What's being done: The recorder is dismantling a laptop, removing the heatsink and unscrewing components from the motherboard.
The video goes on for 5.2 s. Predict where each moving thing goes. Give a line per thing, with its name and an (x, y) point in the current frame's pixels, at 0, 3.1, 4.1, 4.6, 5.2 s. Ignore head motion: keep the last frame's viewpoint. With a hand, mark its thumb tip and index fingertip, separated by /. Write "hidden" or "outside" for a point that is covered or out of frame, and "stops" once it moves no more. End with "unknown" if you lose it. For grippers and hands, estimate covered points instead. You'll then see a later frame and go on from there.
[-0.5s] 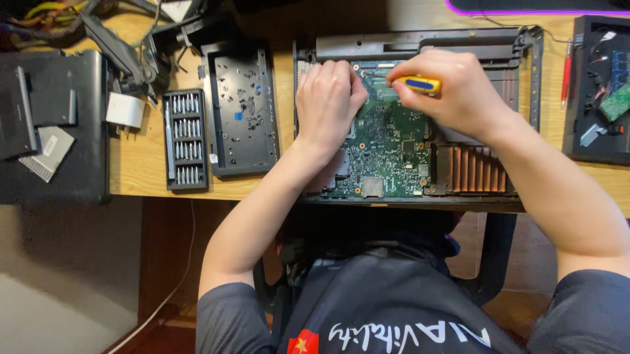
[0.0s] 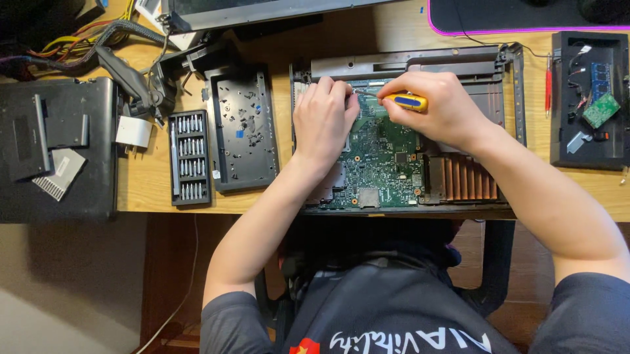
yellow and blue screwdriver: (407, 100) hidden (423, 81) (426, 81) (429, 80)
right hand: (387, 107)/(383, 95) outside (398, 88)/(394, 82) (398, 87)/(396, 88) (402, 88)/(397, 89)

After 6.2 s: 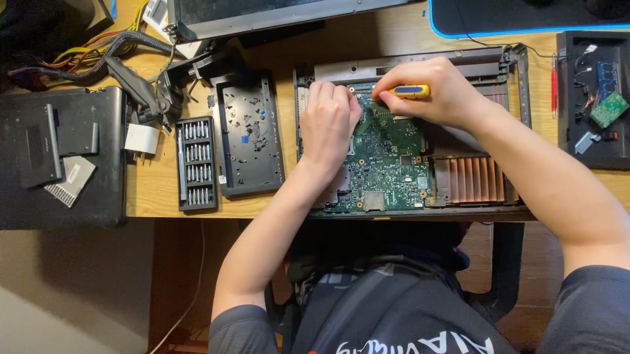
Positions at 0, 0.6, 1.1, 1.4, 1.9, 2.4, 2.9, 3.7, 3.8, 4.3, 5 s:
yellow and blue screwdriver: (408, 91) (419, 89) (414, 87) (432, 79) (483, 74) (434, 86) (442, 74) (445, 71) (442, 74) (337, 89) (315, 72)
left hand: (351, 97)/(346, 99) (352, 97)/(347, 99) (350, 96)/(344, 99) (343, 92)/(338, 92) (348, 98)/(340, 98) (294, 97)/(310, 72) (292, 112)/(305, 86) (291, 109)/(302, 89) (288, 106)/(303, 93) (306, 64)/(306, 51) (302, 66)/(304, 59)
right hand: (387, 99)/(381, 93) (394, 98)/(393, 89) (391, 99)/(385, 90) (401, 91)/(394, 88) (447, 87)/(448, 82) (430, 99)/(417, 68) (432, 86)/(423, 71) (418, 88)/(417, 74) (416, 88)/(416, 75) (333, 100)/(326, 89) (311, 94)/(319, 75)

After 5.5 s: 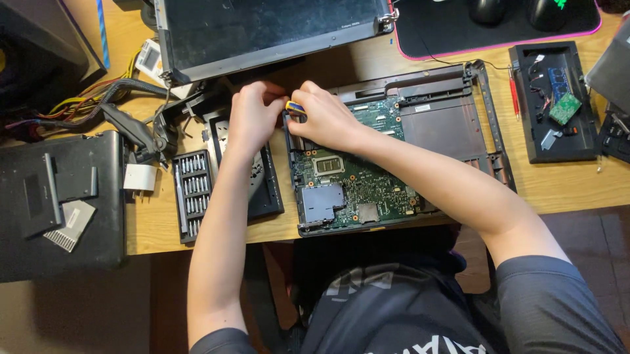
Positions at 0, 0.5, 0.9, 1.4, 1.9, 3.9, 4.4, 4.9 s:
yellow and blue screwdriver: (294, 107) (285, 119) (284, 117) (285, 112) (284, 113) (413, 112) (423, 110) (422, 117)
left hand: (284, 100)/(283, 91) (285, 108)/(281, 95) (285, 105)/(283, 94) (281, 109)/(280, 97) (288, 115)/(286, 99) unknown
right hand: (289, 124)/(299, 109) (285, 130)/(296, 111) (281, 126)/(291, 107) (285, 129)/(295, 102) (284, 131)/(296, 103) (392, 125)/(403, 131) (402, 122)/(411, 132) (402, 126)/(410, 135)

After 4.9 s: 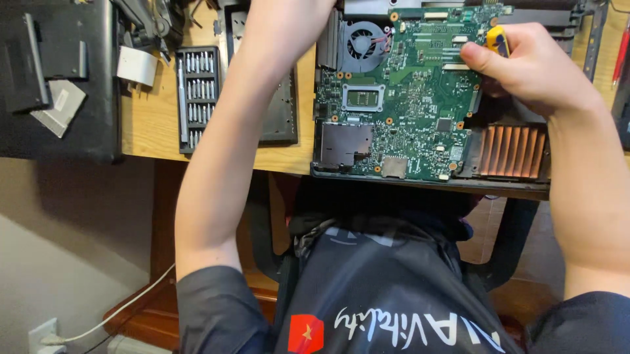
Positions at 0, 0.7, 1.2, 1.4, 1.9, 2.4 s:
yellow and blue screwdriver: (497, 41) (493, 67) (498, 118) (527, 97) (571, 76) (514, 140)
green laptop motherboard: (408, 101) (393, 83) (408, 80) (413, 74) (455, 32) (405, 77)
right hand: (466, 50)/(469, 65) (474, 74)/(477, 53) (486, 105)/(470, 75) (483, 95)/(486, 71) (504, 68)/(513, 54) (480, 107)/(476, 89)

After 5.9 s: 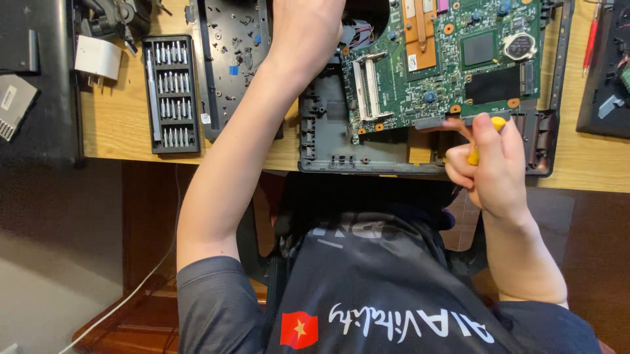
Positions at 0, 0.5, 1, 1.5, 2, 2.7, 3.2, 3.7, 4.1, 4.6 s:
yellow and blue screwdriver: (480, 146) (482, 158) (532, 196) outside (589, 54) (597, 51) (603, 49) stops
green laptop motherboard: (443, 57) (439, 67) (449, 57) (462, 44) (462, 44) (455, 44) (455, 37) (459, 40) (463, 34) (463, 34)
black screwdriver bit case: (171, 94) (171, 94) (171, 94) (171, 94) (171, 94) (171, 94) (171, 94) (171, 94) (171, 94) (181, 73)
right hand: (484, 117)/(470, 122) (483, 128)/(468, 136) (530, 187)/(488, 177) outside (586, 77)/(599, 65) outside outside outside outside (519, 1)/outside

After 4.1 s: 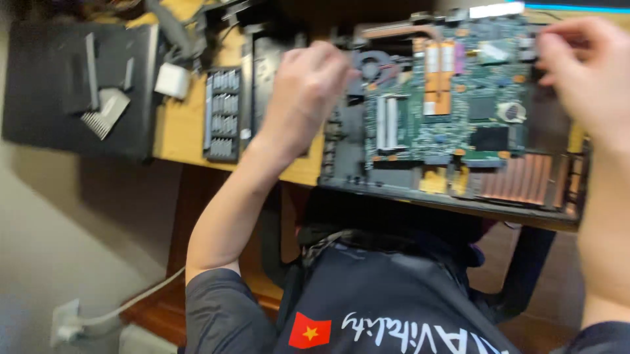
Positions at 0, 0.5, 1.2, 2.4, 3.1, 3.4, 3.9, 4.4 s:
black screwdriver bit case: (223, 114) (237, 99) (258, 97) (472, 158) (432, 123) (427, 114) (416, 109) (413, 114)
left hand: (353, 75)/(345, 71) (242, 110)/(213, 96) (261, 113)/(261, 92) (460, 165)/(466, 130) (423, 137)/(440, 113) (414, 137)/(421, 98) (403, 131)/(411, 98) (400, 137)/(405, 101)
right hand: (538, 46)/(541, 38) (572, 59)/(561, 49) (507, 119)/(503, 109) (482, 128)/(500, 103) (519, 124)/(520, 117) (459, 175)/(462, 165) (437, 165)/(443, 161) (433, 168)/(457, 132)

